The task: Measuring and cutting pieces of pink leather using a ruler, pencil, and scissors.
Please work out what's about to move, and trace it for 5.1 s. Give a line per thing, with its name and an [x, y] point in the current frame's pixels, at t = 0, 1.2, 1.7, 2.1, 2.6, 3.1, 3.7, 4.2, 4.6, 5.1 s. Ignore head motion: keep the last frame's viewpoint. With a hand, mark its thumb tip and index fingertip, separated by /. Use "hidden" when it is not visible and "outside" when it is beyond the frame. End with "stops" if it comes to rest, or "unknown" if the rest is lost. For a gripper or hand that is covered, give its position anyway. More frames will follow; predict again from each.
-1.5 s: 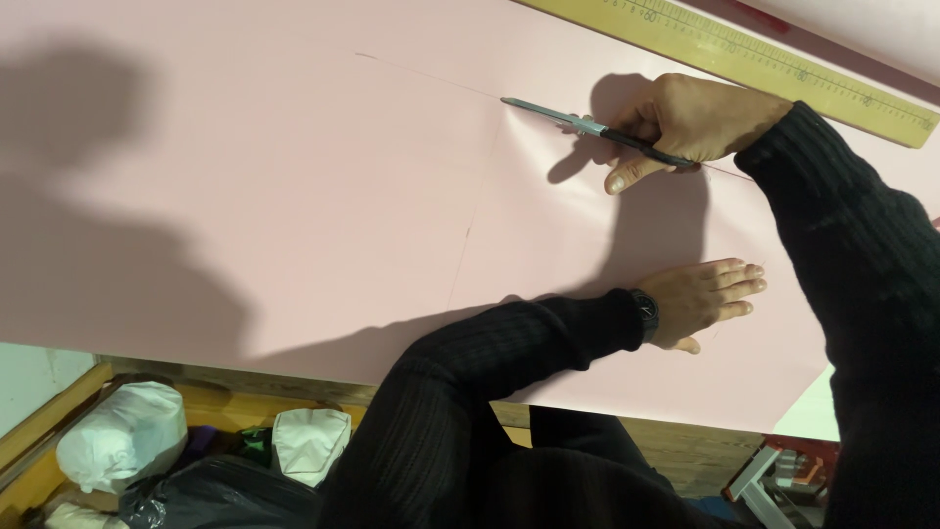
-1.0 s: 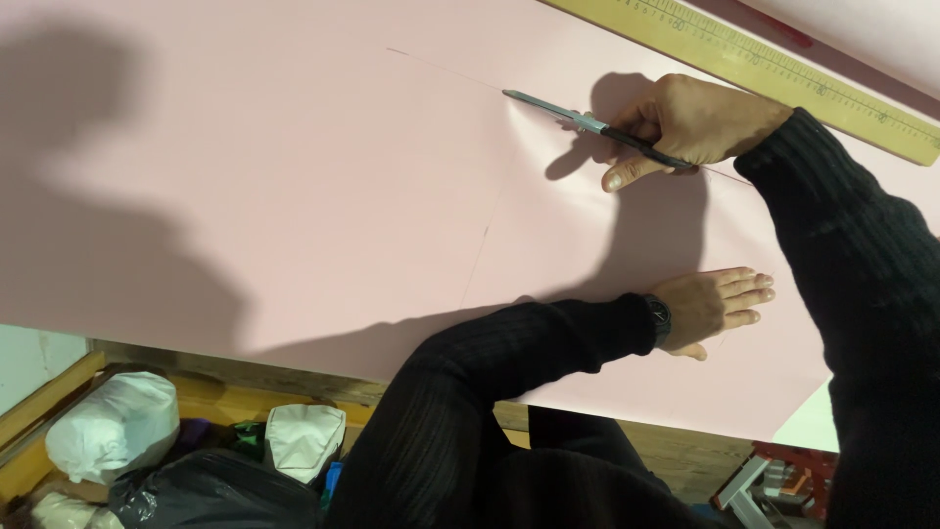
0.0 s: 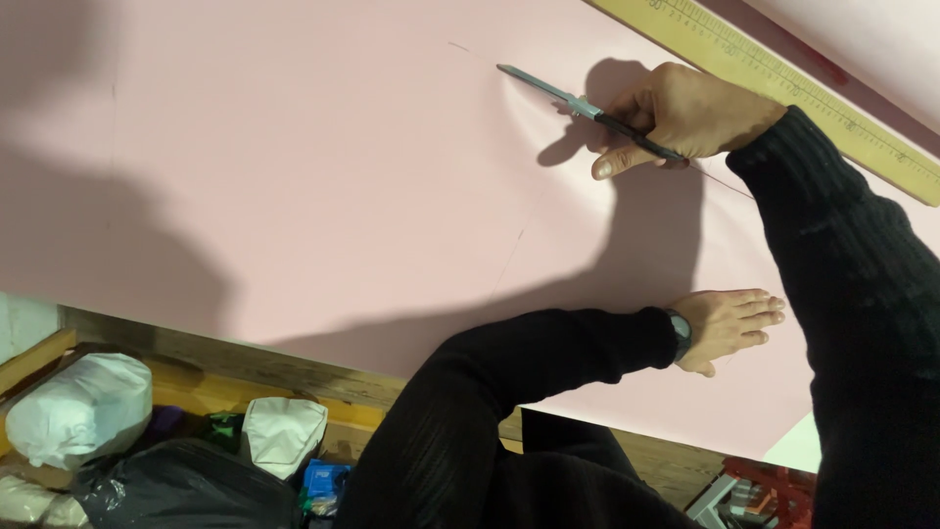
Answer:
black-handled scissors: [593, 113] [572, 90] [598, 76] [616, 83] [624, 84] [612, 90] [598, 75] [584, 71] [579, 63] [563, 55]
long pink leather strip: [441, 220] [430, 214] [439, 199] [433, 162] [427, 157] [426, 162] [423, 175] stops
left hand: [713, 374]/[766, 329] [726, 391]/[777, 345] [706, 412]/[690, 369] [610, 300]/[581, 283] [631, 318]/[603, 291] [644, 325]/[626, 304] [657, 330]/[637, 304] [662, 333]/[640, 306] [666, 335]/[641, 304] [671, 332]/[644, 309]
right hand: [600, 177]/[621, 151] [576, 151]/[597, 129] [597, 140]/[614, 125] [624, 136]/[621, 111] [628, 140]/[628, 113] [612, 148]/[617, 121] [605, 137]/[610, 116] [585, 136]/[599, 111] [589, 129]/[597, 105] [568, 120]/[580, 92]

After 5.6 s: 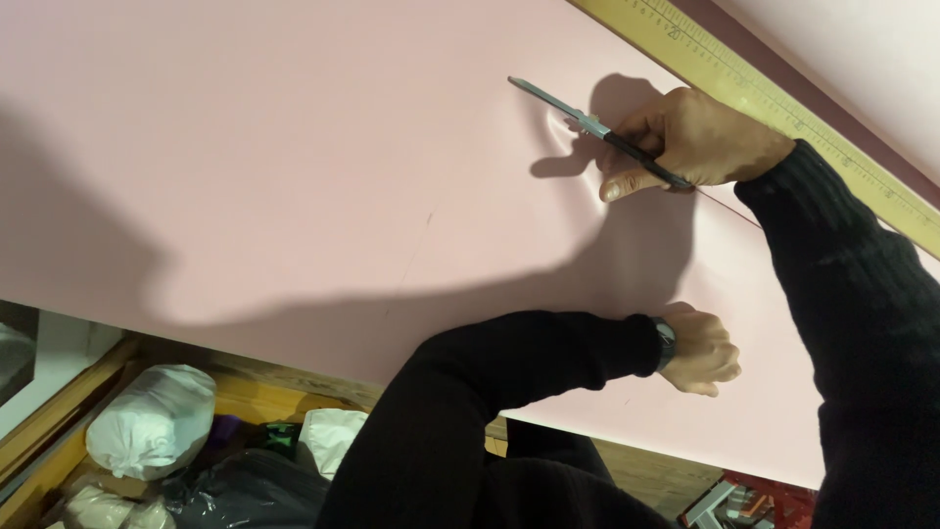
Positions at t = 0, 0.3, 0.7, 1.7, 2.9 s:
black-handled scissors: [602, 132] [603, 132] [594, 130] [555, 109] [527, 43]
left hand: [715, 389]/[702, 365] [723, 397]/[717, 364] [726, 402]/[719, 370] [734, 407]/[736, 384] [763, 424]/[777, 402]
right hand: [606, 197]/[611, 172] [607, 192]/[609, 170] [603, 193]/[598, 159] [559, 171]/[567, 151] [527, 113]/[541, 100]

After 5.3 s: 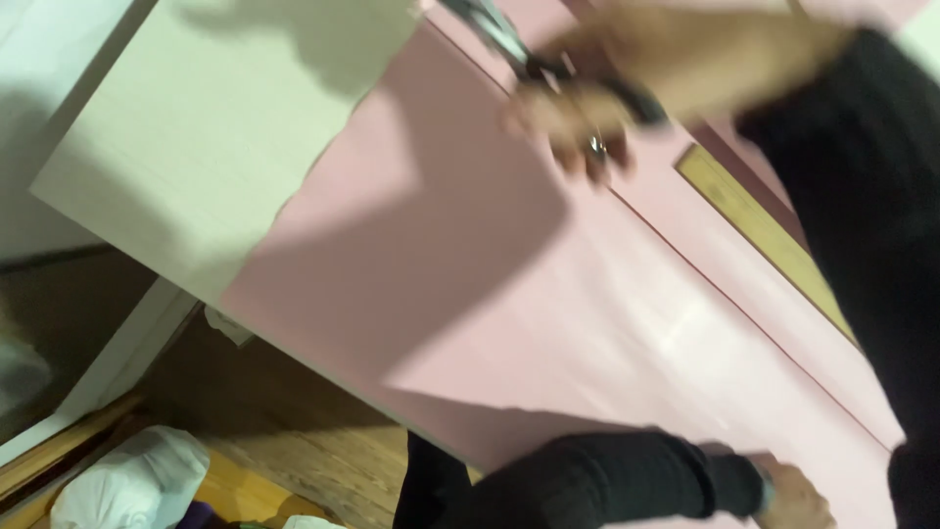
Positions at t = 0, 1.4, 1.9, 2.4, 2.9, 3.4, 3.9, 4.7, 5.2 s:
black-handled scissors: [532, 66] [435, 427] [441, 404] [447, 376] [462, 375] [466, 369] [470, 370] [466, 363] [440, 356]
long pink leather strip: [558, 338] [671, 386] [580, 335] [548, 329] [534, 329] [539, 335] [537, 336] [571, 341] [595, 317]
left hand: outside/[820, 526] [371, 176]/[343, 73] [375, 156]/[363, 46] [372, 163]/[368, 66] [364, 167]/[360, 66] [364, 166]/[357, 68] [364, 164]/[361, 68] [379, 165]/[381, 67] [412, 346]/[459, 300]
right hand: [598, 149]/[575, 120] [419, 437]/[401, 435] [422, 419]/[401, 411] [419, 385]/[414, 391] [427, 387]/[431, 397] [435, 386]/[432, 387] [437, 385]/[432, 394] [426, 370]/[428, 391] [401, 362]/[391, 379]

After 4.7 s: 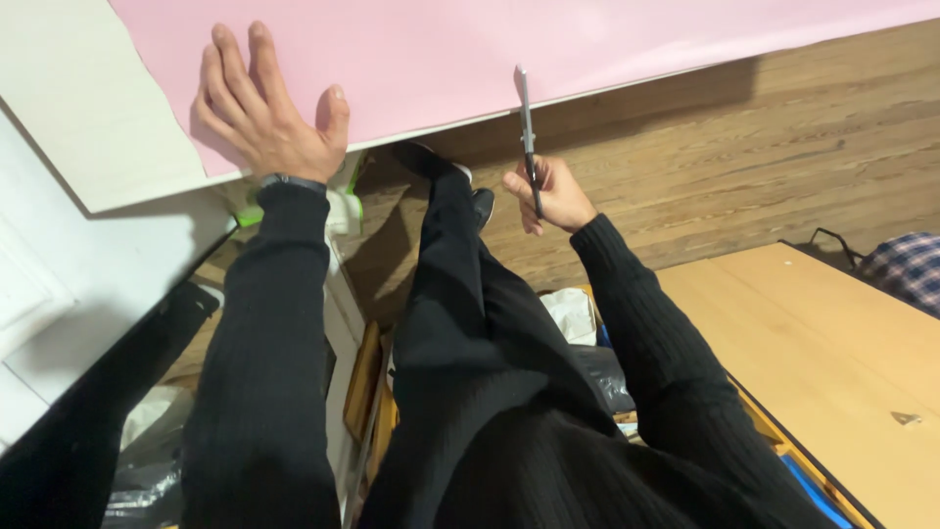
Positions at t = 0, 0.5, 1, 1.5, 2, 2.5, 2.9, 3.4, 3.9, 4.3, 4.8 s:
black-handled scissors: [529, 145] [501, 157] [490, 147] [492, 122] [492, 102] [486, 82] [479, 67] [470, 36] outside outside outside
long pink leather strip: [573, 38] outside [557, 8] [552, 6] outside outside outside outside outside outside outside
left hand: [329, 88]/[254, 28] [473, 169]/[460, 106] [457, 159]/[464, 106] [475, 157]/[468, 110] [471, 169]/[470, 115] [477, 177]/[472, 119] [477, 179]/[471, 121] [478, 180]/[471, 120] [480, 180]/[474, 117] [481, 176]/[474, 114] [463, 63]/outside
right hand: [506, 177]/[526, 189] [480, 186]/[490, 204] [472, 177]/[495, 195] [474, 154]/[499, 178] [473, 128]/[487, 153] [467, 108]/[490, 145] [462, 91]/[484, 125] [448, 56]/[476, 93] [442, 15]/[477, 56] outside/[463, 38] [438, 6]/[459, 48]

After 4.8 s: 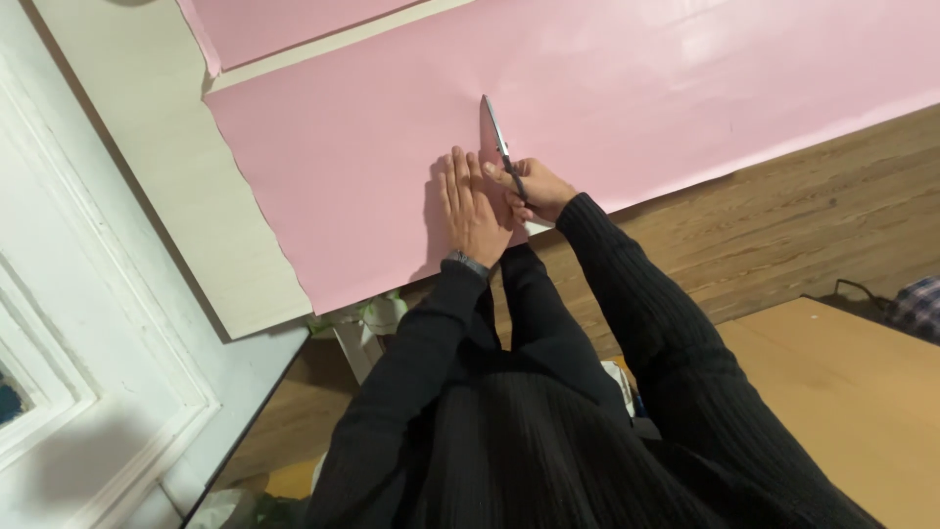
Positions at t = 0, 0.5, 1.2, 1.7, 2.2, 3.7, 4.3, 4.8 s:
black-handled scissors: [504, 153] [503, 150] [495, 109] [485, 73] [499, 97] [920, 270] [892, 246] [863, 195]
long pink leather strip: [632, 96] [629, 86] [626, 78] [643, 72] [708, 64] [822, 32] [841, 38] [859, 52]
square pink leather piece: hidden hidden hidden hidden [361, 163] [531, 195] stops
left hand: [507, 200]/[468, 156] [509, 201]/[465, 153] [499, 196]/[466, 151] [496, 201]/[471, 162] [527, 207]/[471, 161] [643, 167]/[601, 123] [658, 161]/[602, 127] [736, 159]/[671, 133]
right hand: [489, 167]/[503, 190] [490, 166]/[505, 187] [480, 126]/[493, 148] [464, 89]/[486, 115] [489, 120]/[501, 144] [887, 261]/[885, 280] [859, 273]/[868, 247] [826, 226]/[842, 205]

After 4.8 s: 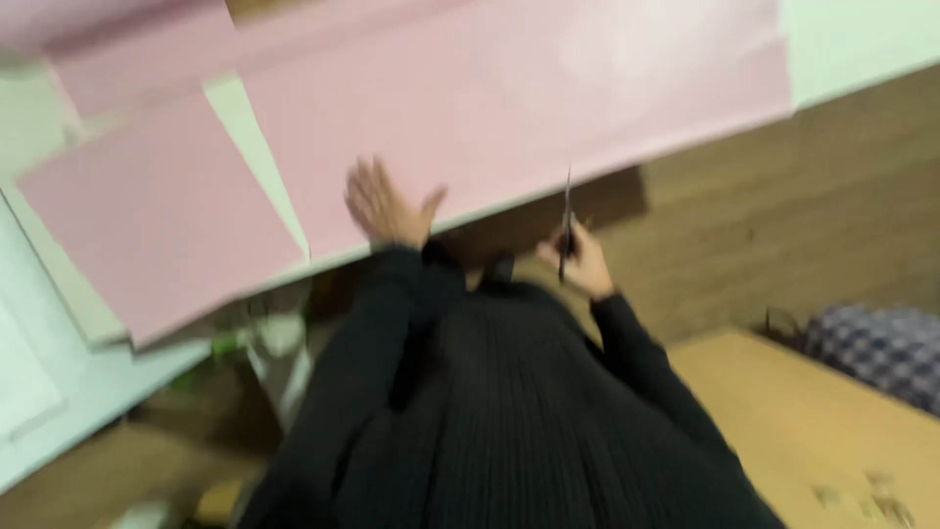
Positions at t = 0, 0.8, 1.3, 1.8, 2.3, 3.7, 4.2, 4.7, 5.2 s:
black-handled scissors: [566, 228] [526, 231] [522, 216] [525, 212] [524, 212] [516, 194] [515, 175] stops
long pink leather strip: [521, 96] [528, 128] [528, 134] [528, 138] [533, 136] [531, 131] [533, 130] [527, 112] [518, 108]
left hand: [442, 185]/[375, 154] [444, 153]/[386, 131] [446, 151]/[390, 132] [450, 151]/[394, 132] [452, 153]/[395, 133] [506, 222]/[503, 189] [512, 230]/[506, 195] [513, 223]/[506, 188] [512, 189]/[475, 161]
right hand: [537, 256]/[553, 238] [520, 249]/[525, 263] [512, 232]/[518, 244] [513, 230]/[524, 240] [512, 229]/[525, 242] [503, 212]/[515, 230] [501, 187]/[510, 210] stops

